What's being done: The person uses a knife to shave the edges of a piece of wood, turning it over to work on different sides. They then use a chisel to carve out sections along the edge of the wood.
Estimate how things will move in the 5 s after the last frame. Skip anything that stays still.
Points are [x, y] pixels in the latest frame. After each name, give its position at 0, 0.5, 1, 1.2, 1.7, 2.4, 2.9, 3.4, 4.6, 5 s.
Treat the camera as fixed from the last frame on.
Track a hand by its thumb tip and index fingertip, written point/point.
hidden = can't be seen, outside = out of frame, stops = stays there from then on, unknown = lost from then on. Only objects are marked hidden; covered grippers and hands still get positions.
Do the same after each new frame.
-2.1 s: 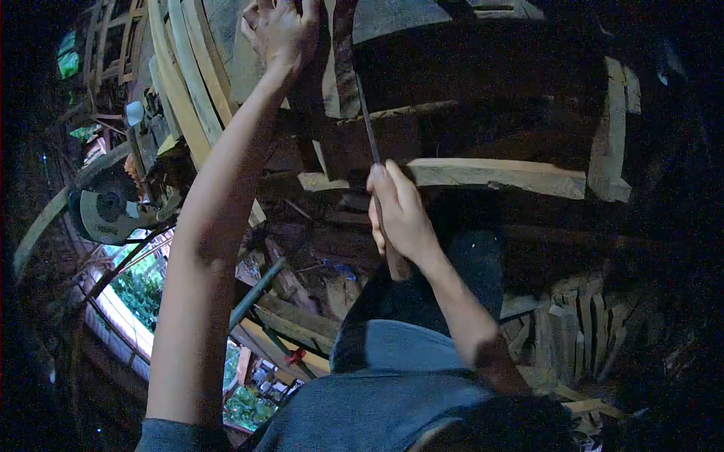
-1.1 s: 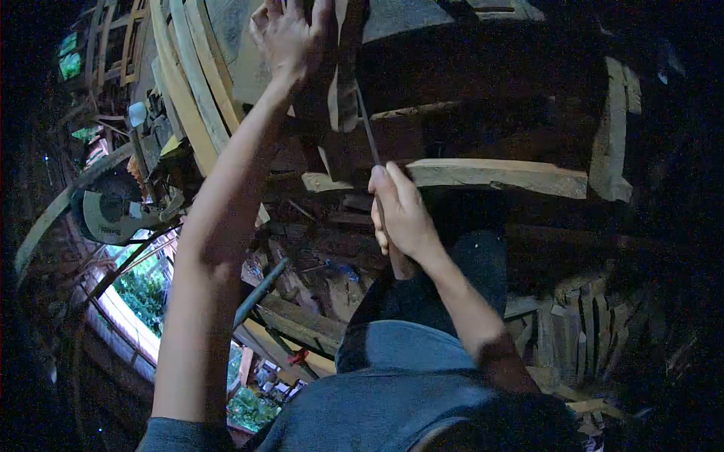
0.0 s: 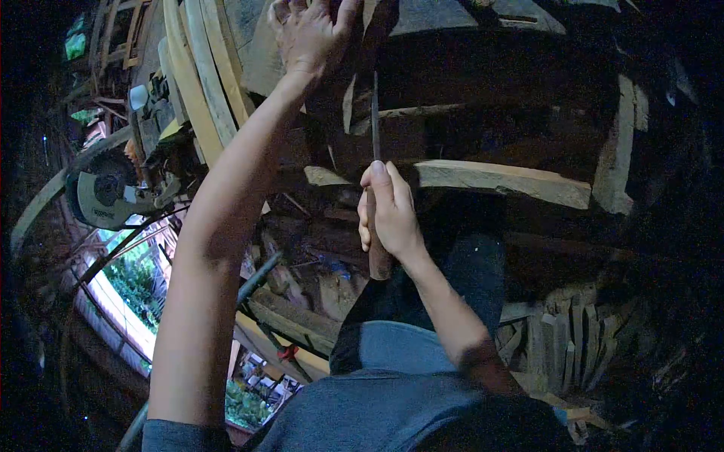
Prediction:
wide-bladed chisel with wooden handle: [378, 173] [386, 173] [427, 197] [431, 197] [427, 153] [418, 117] [388, 80] [377, 68] [345, 43] [342, 23]
flat wood slab with rough edge: [333, 60] [330, 61] [329, 58] [327, 42] [317, 45] [312, 54] [307, 52] [304, 52] [307, 42] [304, 42]
left hand: outside outside outside outside/[268, 4] outside outside outside/[277, 0] outside/[274, 5] [272, 3]/[262, 11] [273, 4]/[263, 12]
right hand: [376, 160]/[364, 183] [387, 157]/[375, 183] [426, 191]/[419, 212] [429, 196]/[431, 195] [416, 154]/[432, 146] [405, 118]/[422, 112] [383, 91]/[375, 43] [372, 65]/[363, 27] [328, 45]/[327, 5] [317, 21]/outside

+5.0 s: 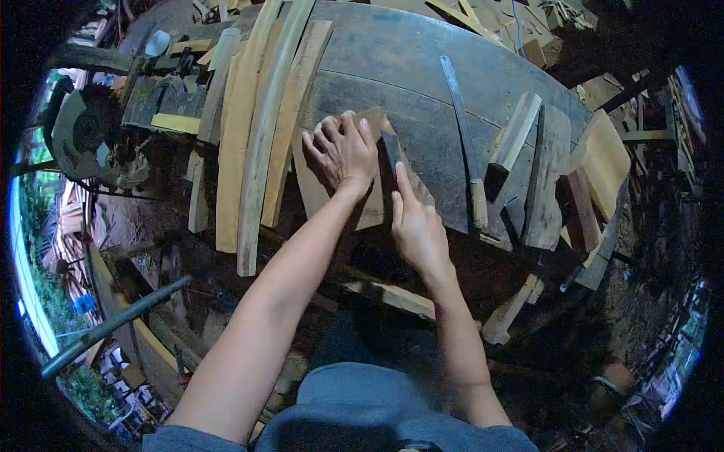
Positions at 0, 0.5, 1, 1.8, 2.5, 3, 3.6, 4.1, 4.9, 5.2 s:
wide-bladed chisel with wooden handle: [407, 201] [405, 186] [393, 176] [398, 177] [407, 176] [403, 171] [414, 173] [409, 167] [432, 203] [425, 194]
left hand: [363, 123]/[347, 116] [363, 121]/[348, 114] [361, 124]/[346, 118] [360, 119]/[347, 115] [360, 118]/[346, 114] [360, 120]/[347, 115] [361, 117]/[346, 111] [358, 117]/[345, 112] [377, 130]/[366, 119] [382, 132]/[370, 120]
right hand: [395, 190]/[403, 161] [394, 183]/[397, 155] [381, 180]/[391, 146] [385, 166]/[390, 134] [391, 171]/[394, 143] [388, 165]/[391, 137] [397, 169]/[396, 140] [392, 157]/[390, 133] [416, 196]/[417, 165] [412, 186]/[416, 158]

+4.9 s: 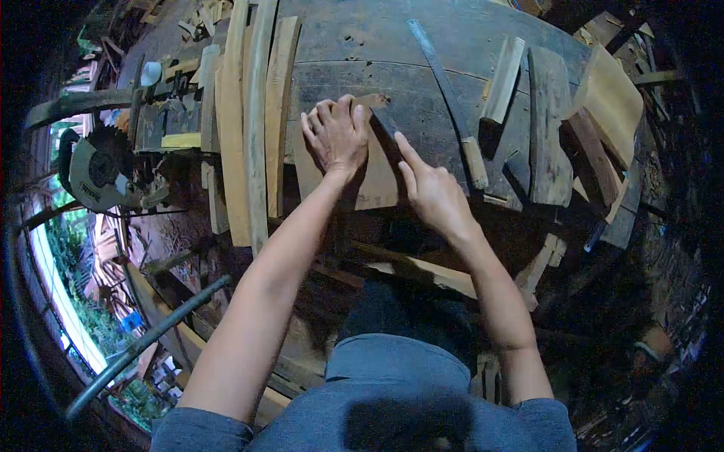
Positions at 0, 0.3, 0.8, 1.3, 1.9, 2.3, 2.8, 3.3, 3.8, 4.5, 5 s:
wide-bladed chisel with wooden handle: [420, 169] [411, 162] [405, 162] [409, 180] [406, 172] [412, 174] [432, 209] [432, 204] [422, 198] [441, 201] [443, 215]
left hand: [357, 108]/[345, 99] [362, 108]/[349, 100] [363, 110]/[350, 100] [352, 105]/[344, 97] [340, 103]/[331, 96] stops
right hand: [400, 165]/[398, 134] [395, 156]/[397, 128] [390, 164]/[395, 131] [396, 174]/[397, 138] [406, 176]/[391, 139] [407, 181]/[394, 143] [420, 209]/[416, 171] [419, 208]/[415, 171] [413, 200]/[408, 163] [426, 202]/[418, 169] [431, 218]/[422, 184]

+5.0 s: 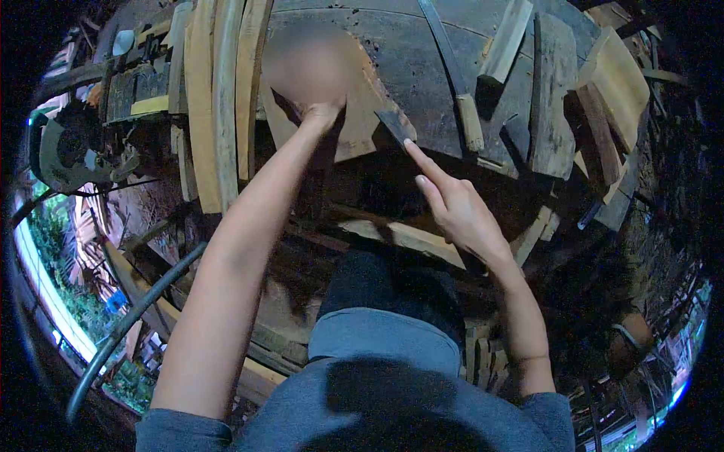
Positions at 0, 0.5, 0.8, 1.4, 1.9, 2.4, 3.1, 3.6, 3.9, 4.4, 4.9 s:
wide-bladed chisel with wooden handle: [434, 177] [434, 183] [425, 184] [419, 189] [417, 187] [411, 163] [414, 172] [412, 161] [406, 154] [406, 152] [403, 149]
right hand: [421, 180]/[412, 141] [417, 191]/[411, 153] [411, 190]/[407, 151] [405, 182]/[406, 146] [403, 186]/[402, 149] [399, 164]/[398, 129] [400, 164]/[399, 129] [399, 152]/[395, 121] [395, 141]/[392, 109] [395, 144]/[392, 113] [385, 147]/[387, 113]

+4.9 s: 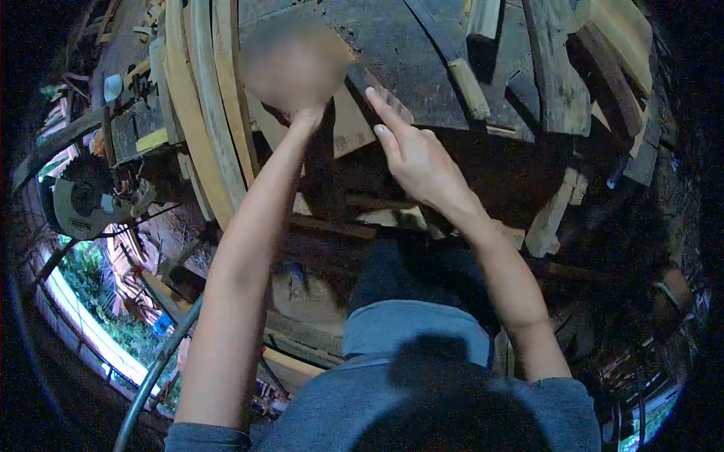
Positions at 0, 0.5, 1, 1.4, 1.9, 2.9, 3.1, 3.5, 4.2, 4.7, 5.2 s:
wide-bladed chisel with wooden handle: [399, 133] [432, 177] [436, 197] [434, 205] [434, 200] [451, 184] [435, 173] [443, 195] [434, 191] [435, 189] [416, 157]
right hand: [380, 135]/[375, 98] [415, 180]/[411, 137] [423, 203]/[420, 157] [420, 208]/[418, 163] [426, 203]/[418, 162] [436, 184]/[426, 145] [426, 187]/[419, 144] [434, 196]/[426, 152] [426, 199]/[420, 156] [424, 197]/[417, 154] [407, 169]/[401, 127]

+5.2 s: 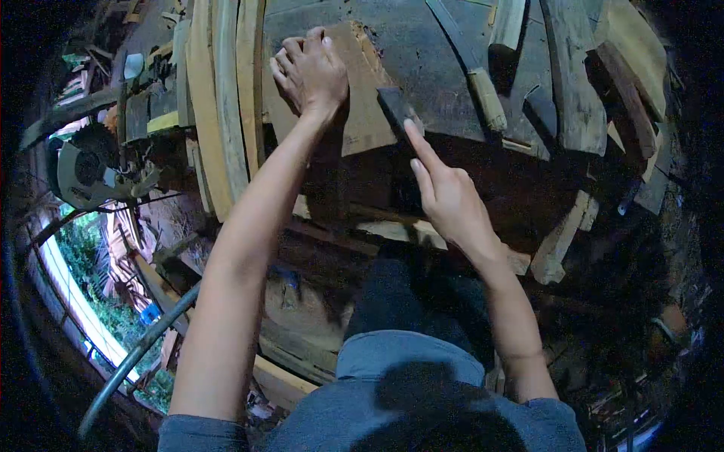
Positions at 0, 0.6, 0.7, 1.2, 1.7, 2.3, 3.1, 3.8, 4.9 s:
wide-bladed chisel with wooden handle: [429, 162] [418, 142] [421, 156] [414, 137] [426, 156] [398, 120] [389, 120] [386, 112] [370, 73]
flat wood slab with rough edge: [339, 94] [339, 94] [339, 93] [339, 91] [347, 112] [348, 106] [352, 102] [353, 96] [349, 92]
left hand: [328, 40]/[320, 31] [330, 38]/[323, 29] [329, 38]/[322, 30] [329, 39]/[321, 31] [369, 58]/[366, 44] [351, 56]/[341, 45] [343, 48]/[329, 41] [328, 44]/[314, 40] [323, 48]/[313, 39]
right hand: [418, 173]/[416, 129] [405, 152]/[404, 108] [405, 157]/[405, 112] [401, 145]/[399, 102] [416, 160]/[425, 118] [387, 120]/[397, 80] [387, 124]/[378, 74] [384, 106]/[362, 58] [356, 76]/[346, 37]

